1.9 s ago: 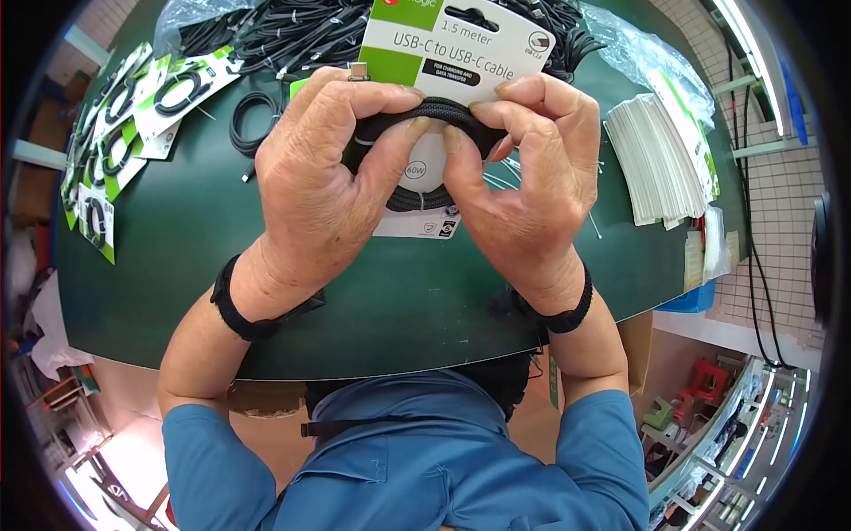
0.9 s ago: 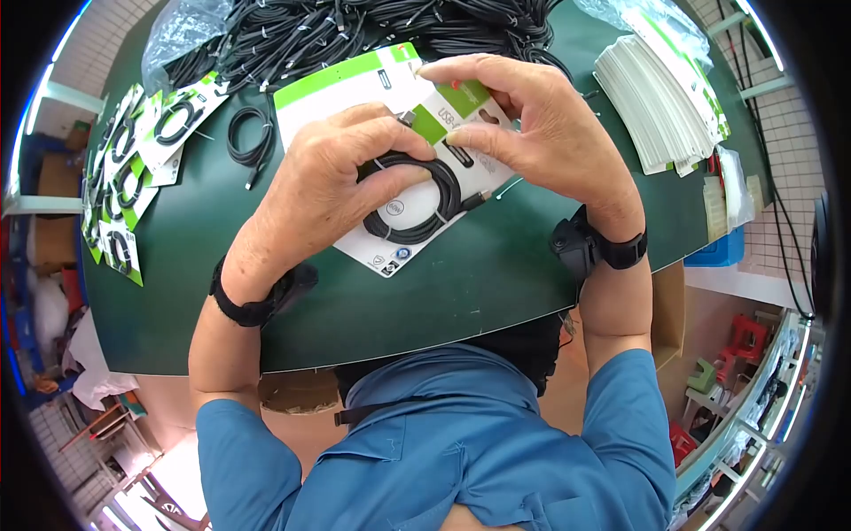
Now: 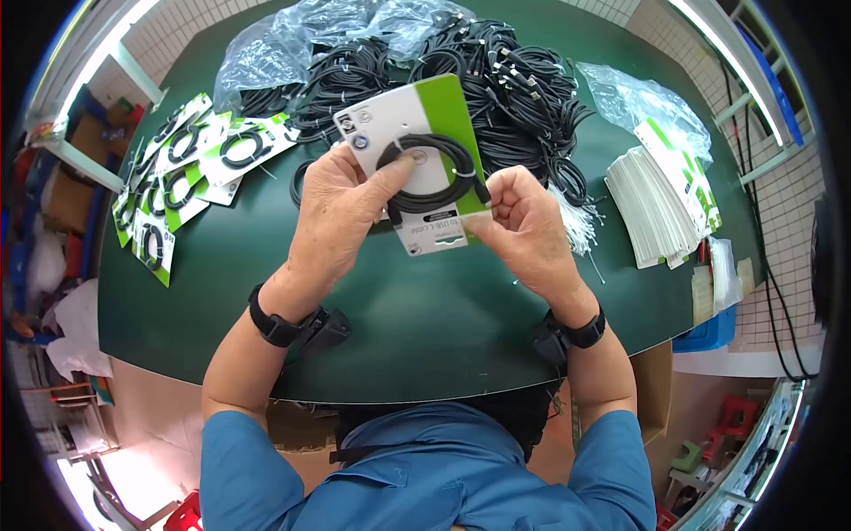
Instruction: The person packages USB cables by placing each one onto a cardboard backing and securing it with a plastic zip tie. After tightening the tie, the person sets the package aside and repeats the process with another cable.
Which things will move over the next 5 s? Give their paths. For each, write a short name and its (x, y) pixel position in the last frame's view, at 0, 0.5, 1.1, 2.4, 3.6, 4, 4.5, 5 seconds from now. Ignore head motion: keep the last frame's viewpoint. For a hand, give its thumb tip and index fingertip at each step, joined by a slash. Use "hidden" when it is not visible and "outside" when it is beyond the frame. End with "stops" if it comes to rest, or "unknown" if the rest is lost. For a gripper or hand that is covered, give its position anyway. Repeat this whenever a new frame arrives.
green and white card with coiled black cable: (419, 166) (427, 179) (410, 132) (448, 170) (448, 186) (449, 187) (435, 187) (428, 185)
white zip tie: hidden hidden hidden (486, 234) (546, 181) (535, 194) (543, 247) (542, 239)
left hand: (404, 155)/(406, 150) (413, 185)/(416, 171) (385, 160)/(395, 134) (432, 180)/(444, 147) (451, 213)/(458, 187) (452, 214)/(454, 190) (443, 222)/(429, 207) (441, 221)/(431, 210)
right hand: (466, 217)/(479, 194) (505, 232)/(505, 217) (520, 238)/(527, 235) (502, 237)/(507, 235) (542, 168)/(530, 158) (535, 173)/(521, 163) (507, 235)/(511, 213) (498, 240)/(502, 227)

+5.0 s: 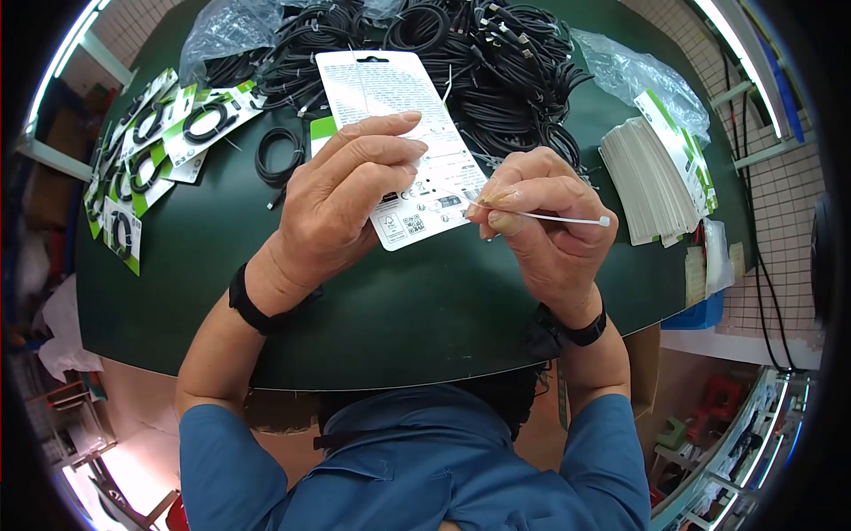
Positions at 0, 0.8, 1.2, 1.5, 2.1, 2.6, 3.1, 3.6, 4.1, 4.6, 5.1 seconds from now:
green and white card with coiled black cable: (402, 149) (409, 158) (421, 189) (458, 257) (421, 207) (423, 224) (438, 208) (441, 208) (426, 191) (428, 196) (426, 201)
white zip tie: (539, 215) (494, 228) (517, 236) (535, 259) (423, 87) (423, 114) (444, 93) (450, 202) (430, 234) (444, 236) (445, 247)
left hand: (417, 190)/(404, 179) (421, 203)/(413, 193) (441, 251)/(452, 228) (453, 279)/(475, 260) (393, 137)/(414, 129) (395, 146)/(425, 144) (445, 192)/(449, 154) (431, 184)/(439, 147) (411, 154)/(413, 122) (416, 161)/(421, 128) (417, 167)/(423, 138)
right hand: (485, 214)/(491, 199) (461, 224)/(462, 205) (480, 257)/(483, 232) (498, 292)/(500, 268) (523, 165)/(532, 146) (452, 210)/(430, 206) (463, 195)/(463, 193) (472, 221)/(472, 209) (440, 267)/(438, 271) (434, 267)/(453, 259) (438, 227)/(445, 225)

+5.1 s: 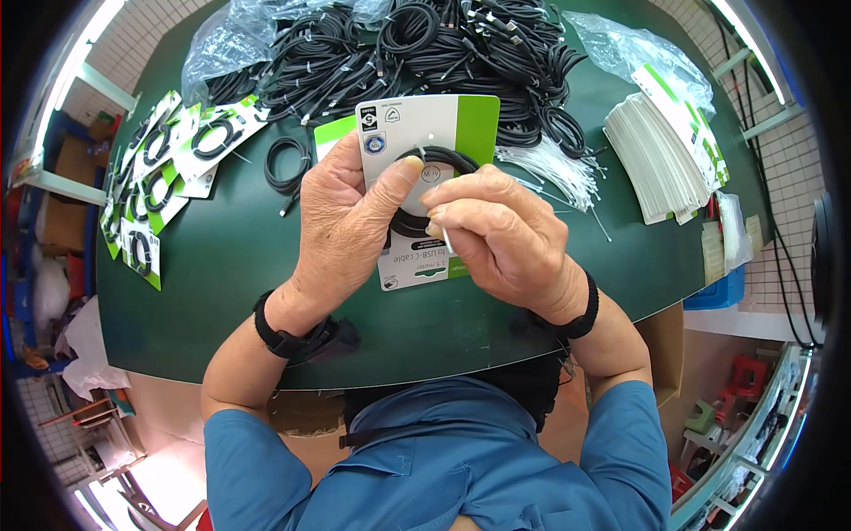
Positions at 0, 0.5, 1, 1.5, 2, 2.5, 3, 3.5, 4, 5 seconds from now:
green and white card with coiled black cable: (425, 194) (444, 221) (441, 218) (438, 215) (438, 214) (437, 214) (440, 218) (439, 220) (459, 224) (464, 236)
white zip tie: (445, 236) (484, 154) (478, 168) (470, 203) (470, 203) (468, 205) (465, 199) (462, 199) (464, 203) (470, 215)
left hand: (412, 162)/(417, 133) (444, 191)/(447, 162) (444, 190)/(448, 159) (441, 189)/(443, 156) (439, 189)/(443, 158) (441, 189)/(444, 159) (449, 201)/(448, 167) (446, 196)/(445, 164) (451, 204)/(449, 156) (462, 225)/(452, 172)
right hand: (439, 218)/(443, 215) (482, 165)/(484, 156) (475, 188)/(469, 174) (473, 204)/(464, 193) (474, 194)/(471, 184) (471, 193)/(466, 186) (470, 181)/(467, 169) (473, 185)/(468, 172) (501, 146)/(489, 142) (466, 159)/(483, 163)

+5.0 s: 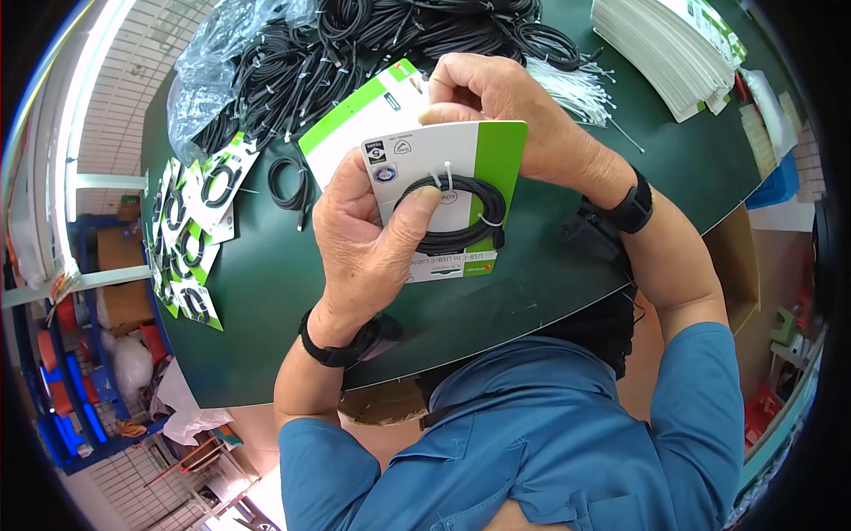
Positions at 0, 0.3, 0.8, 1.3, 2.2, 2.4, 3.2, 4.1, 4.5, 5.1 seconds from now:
green and white card with coiled black cable: (445, 203) (445, 217) (390, 189) (409, 144) (412, 134) (412, 133) (414, 134) (393, 154) (408, 136) (408, 139)
white zip tie: (449, 177) (438, 182) (410, 136) (381, 92) (383, 85) (389, 77) (389, 74) (356, 101) (381, 74) (382, 78)
left hand: (436, 193)/(409, 140) (441, 194)/(412, 151) (368, 148)/(346, 121) (373, 143)/(307, 107) (424, 173)/(420, 146) (421, 180)/(408, 140) (424, 176)/(413, 148) (410, 178)/(395, 156) (406, 182)/(407, 138) (387, 174)/(405, 144)
right hand: (424, 119)/(450, 114) (419, 123)/(438, 111) (421, 92)/(408, 114) (423, 94)/(411, 100) (425, 94)/(425, 97) (433, 85)/(419, 86) (432, 86)/(420, 86) (408, 131)/(402, 112) (438, 92)/(419, 80) (437, 93)/(415, 81)

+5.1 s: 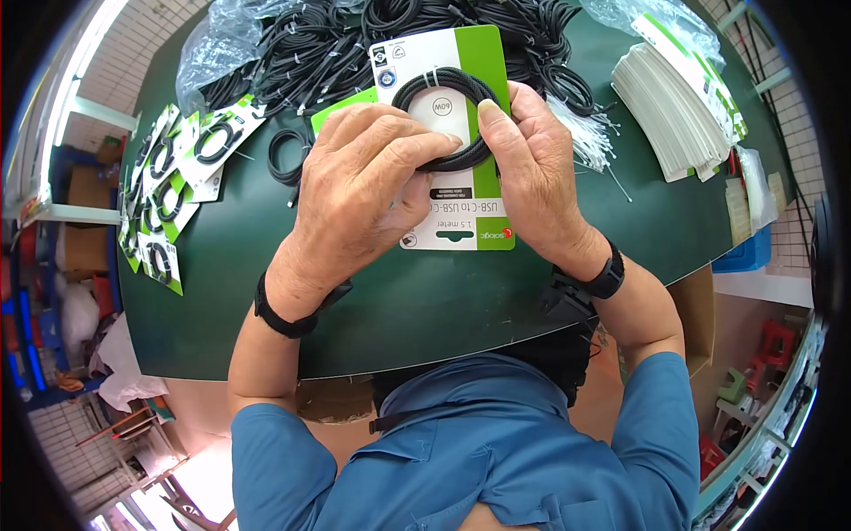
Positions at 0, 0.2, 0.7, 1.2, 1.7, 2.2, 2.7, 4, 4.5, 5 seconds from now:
green and white card with coiled black cable: (445, 139) (443, 142) (442, 145) (435, 143) (425, 150) (427, 140) (439, 121) (437, 129) (437, 90) (375, 118)
white zip tie: (436, 77) (432, 81) (429, 84) (418, 90) (407, 105) (416, 90) (428, 67) (429, 67) (482, 44) (437, 132)
left hand: (413, 167)/(448, 142) (412, 169)/(446, 146) (427, 183)/(449, 152) (435, 181)/(438, 149) (424, 173)/(425, 147) (427, 169)/(438, 144) (420, 160)/(432, 136) (407, 132)/(416, 111) (387, 146)/(385, 116) (302, 99)/(302, 87)
right hand: (485, 106)/(462, 90) (477, 112)/(459, 97) (473, 106)/(452, 99) (462, 114)/(451, 100) (444, 120)/(434, 109) (453, 110)/(446, 98) (465, 91)/(455, 77) (477, 87)/(453, 77) (485, 77)/(469, 60) (448, 148)/(441, 135)

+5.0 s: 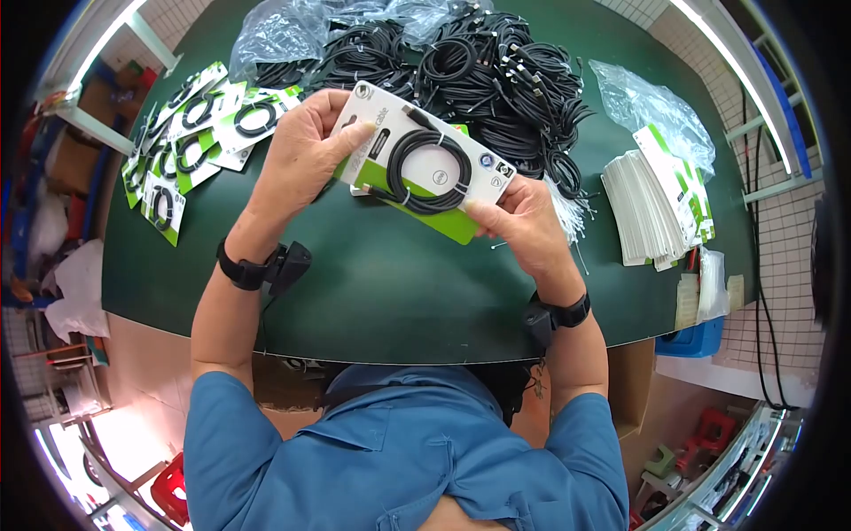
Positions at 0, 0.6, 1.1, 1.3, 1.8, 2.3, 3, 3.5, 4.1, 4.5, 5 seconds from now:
green and white card with coiled black cable: (419, 162) (430, 139) (432, 133) (438, 120) (402, 133) (157, 106) (204, 84) stops
white zip tie: (461, 189) (462, 183) (464, 179) (473, 169) (428, 187) hidden hidden hidden hidden hidden hidden
coiled black USB cable: (323, 159) (323, 159) (323, 159) (323, 159) (323, 159) (323, 159) (323, 159) (310, 176) (392, 200) (431, 197) (415, 156)
left hand: (373, 127)/(372, 115) (427, 128)/(440, 101) (430, 113)/(429, 76) (389, 130)/(369, 88) (404, 207)/(413, 192) (190, 102)/(211, 101) (381, 96)/(371, 87) (305, 153)/(300, 139) (392, 169)/(406, 165) (437, 170)/(450, 174) (414, 124)/(407, 136)
right hand: (466, 203)/(462, 190) (461, 204)/(459, 188) (461, 205)/(462, 185) (472, 196)/(469, 180) (433, 231)/(425, 222) (422, 242)/(418, 238) (431, 241)/(428, 237) (422, 249)/(422, 245) (459, 199)/(435, 187) (477, 188)/(453, 177) (470, 190)/(448, 190)

